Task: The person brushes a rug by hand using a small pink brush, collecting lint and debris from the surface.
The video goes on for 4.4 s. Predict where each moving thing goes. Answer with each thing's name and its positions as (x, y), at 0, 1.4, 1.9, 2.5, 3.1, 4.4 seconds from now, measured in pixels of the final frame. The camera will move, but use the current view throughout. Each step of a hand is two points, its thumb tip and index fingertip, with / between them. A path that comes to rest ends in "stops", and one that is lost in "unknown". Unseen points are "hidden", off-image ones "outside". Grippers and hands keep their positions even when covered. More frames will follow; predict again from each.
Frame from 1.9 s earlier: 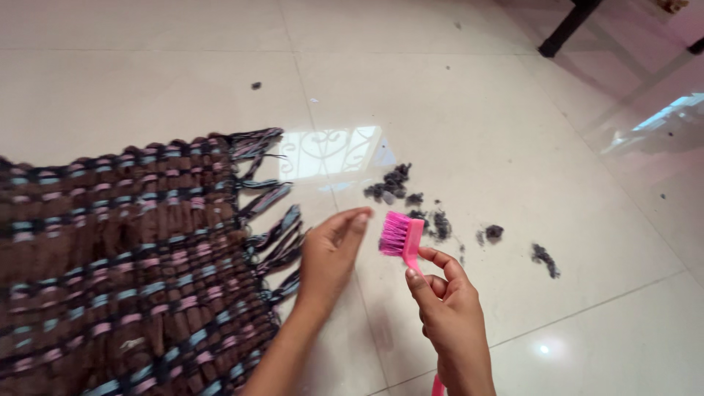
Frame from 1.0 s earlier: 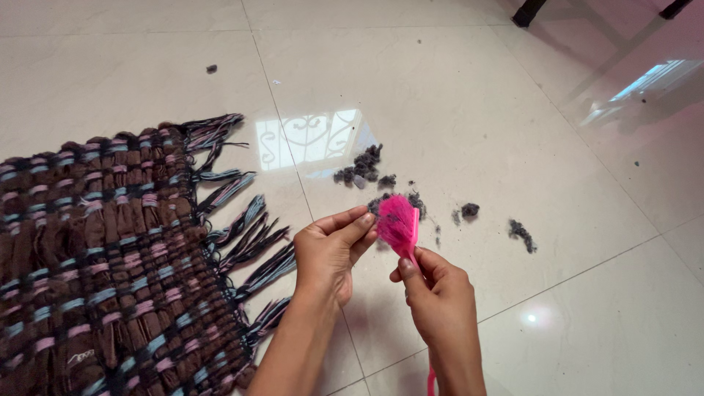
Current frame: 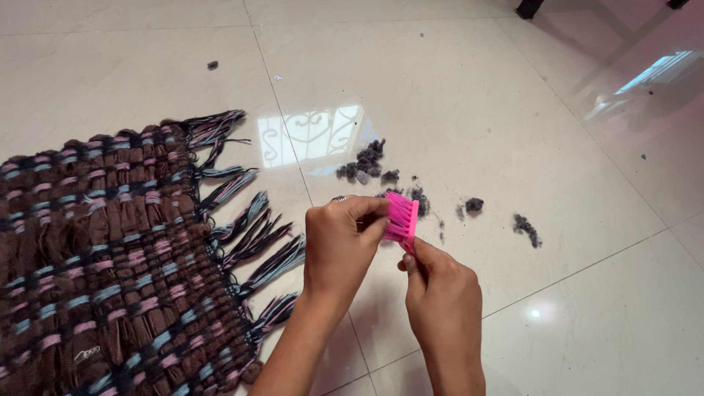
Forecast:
small pink brush: (410, 252) (425, 248) (344, 252) outside outside outside
left hand: (384, 218)/(387, 198) (363, 212)/(364, 201) (312, 204)/(313, 199) outside outside outside
right hand: (412, 256)/(407, 243) (421, 248)/(417, 242) (336, 250)/(327, 249) outside outside outside

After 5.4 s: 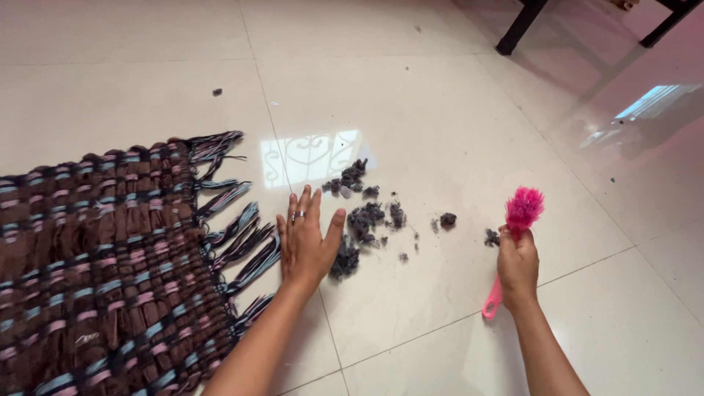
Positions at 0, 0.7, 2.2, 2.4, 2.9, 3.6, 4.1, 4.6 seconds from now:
small pink brush: (513, 242) (400, 214) (406, 259) (362, 261) (344, 251) (352, 255) (356, 260) (361, 266)
large dark lint pile: (361, 204) (370, 214) (420, 244) (403, 244) stops
left hand: (346, 212)/(318, 192) (373, 177)/(368, 183) (385, 220)/(404, 224) (365, 229)/(387, 240) (352, 225)/(369, 235) (354, 219)/(374, 237) (358, 229)/(376, 233) (366, 235)/(381, 238)
right hand: (504, 228)/(501, 227) (393, 202)/(385, 197) (404, 243)/(394, 233) (372, 255)/(359, 257) (370, 232)/(373, 212) (421, 216)/(416, 218) (381, 234)/(376, 216) (399, 228)/(401, 221)

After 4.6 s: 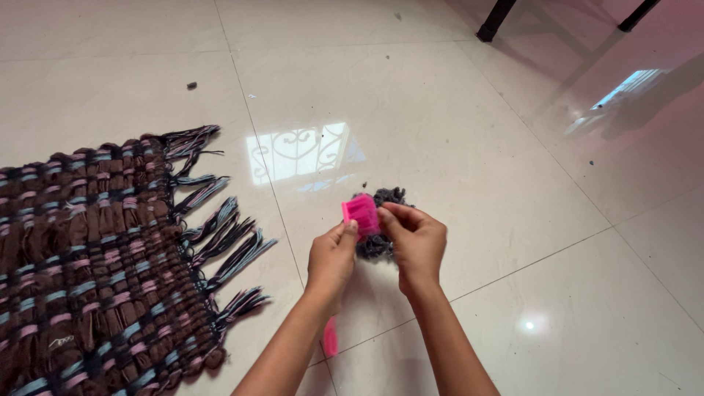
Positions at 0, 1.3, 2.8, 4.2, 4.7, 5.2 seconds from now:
small pink brush: (349, 251) (360, 242) (353, 241) (357, 223) (330, 251) (185, 306)
left hand: (352, 220)/(367, 222) (365, 220)/(364, 215) (358, 210)/(370, 215) (358, 219)/(347, 186) (262, 230)/(258, 222) (77, 301)/(52, 270)
right hand: (385, 211)/(387, 204) (390, 211)/(386, 197) (405, 209)/(408, 201) (366, 213)/(372, 208) (325, 228)/(330, 220) (124, 322)/(173, 248)

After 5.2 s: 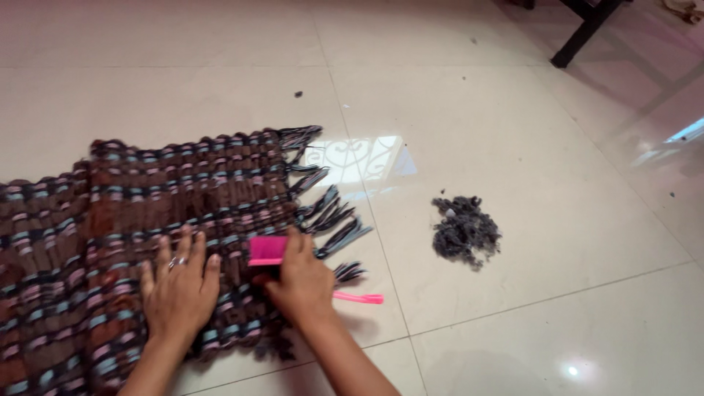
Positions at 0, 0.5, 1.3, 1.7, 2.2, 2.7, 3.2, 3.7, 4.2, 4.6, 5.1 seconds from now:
small pink brush: (299, 273) (359, 253) (409, 250) (330, 270) (344, 263) (330, 280) (343, 277) (336, 270) (234, 285) (182, 283) (169, 289)
brown woven fringed rug: (127, 264) (130, 265) (155, 244) (155, 244) (155, 244) (155, 244) (150, 244) (150, 237) (177, 238) stops
left hand: (215, 259)/(197, 233) (268, 267)/(263, 248) (397, 210)/(391, 219) (280, 240)/(264, 208) (280, 256)/(265, 226) (218, 249)/(209, 231) (153, 286)/(118, 243) (142, 278)/(121, 258) (214, 260)/(219, 244) (152, 247)/(156, 236) (145, 255)/(133, 248)
right hand: (255, 278)/(294, 225) (312, 258)/(354, 223) (394, 253)/(388, 247) (308, 284)/(308, 243) (331, 259)/(324, 232) (324, 282)/(316, 230) (337, 276)/(319, 226) (328, 268)/(322, 231) (219, 285)/(245, 256) (204, 247)/(211, 243) (171, 197)/(166, 193)

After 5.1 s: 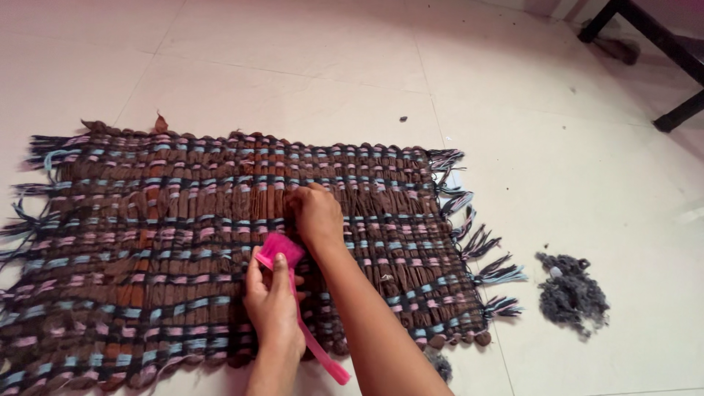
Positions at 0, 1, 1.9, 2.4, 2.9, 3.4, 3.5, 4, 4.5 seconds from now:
small pink brush: (292, 291) (484, 316) (598, 342) (547, 324) (501, 322) (569, 301) (570, 302) (569, 297) (564, 293)
left hand: (281, 255)/(262, 245) (454, 263)/(439, 244) (556, 287)/(548, 272) (477, 273)/(481, 264) (453, 269)/(458, 261) (501, 261)/(500, 259) (506, 273)/(497, 265) (421, 286)/(396, 258) (428, 296)/(405, 266)
right hand: (297, 202)/(292, 198) (590, 300)/(582, 299) (580, 283)/(576, 280) (499, 318)/(496, 312) (550, 294)/(543, 277) (524, 302)/(524, 283) (534, 305)/(533, 282) (531, 302)/(533, 303) (526, 295)/(539, 282)

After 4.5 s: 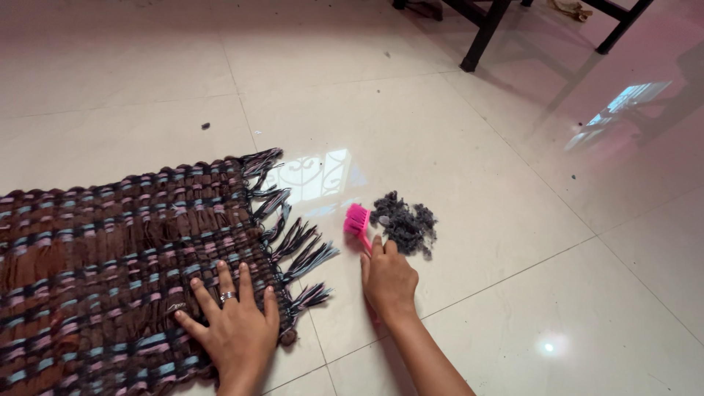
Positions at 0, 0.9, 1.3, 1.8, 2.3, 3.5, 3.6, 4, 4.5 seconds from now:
small pink brush: (367, 249) (359, 261) stops
small grey lint clump: (237, 386) (237, 386) (237, 386) hidden hidden (401, 250) hidden hidden hidden
left hand: (269, 292)/(242, 269) (263, 274)/(257, 263) (127, 336)/(94, 302) (178, 337)/(175, 312) (315, 306)/(309, 287) (386, 256)/(390, 243) (387, 255)/(384, 250) (269, 261)/(271, 250) (35, 355)/(2, 339)
right hand: (365, 256)/(377, 239) (302, 288)/(309, 286) (209, 312)/(214, 276) outside/(211, 387) (322, 300)/(318, 290) (402, 257)/(405, 233) (404, 257)/(402, 236) (336, 273)/(330, 237) (148, 305)/(141, 259)

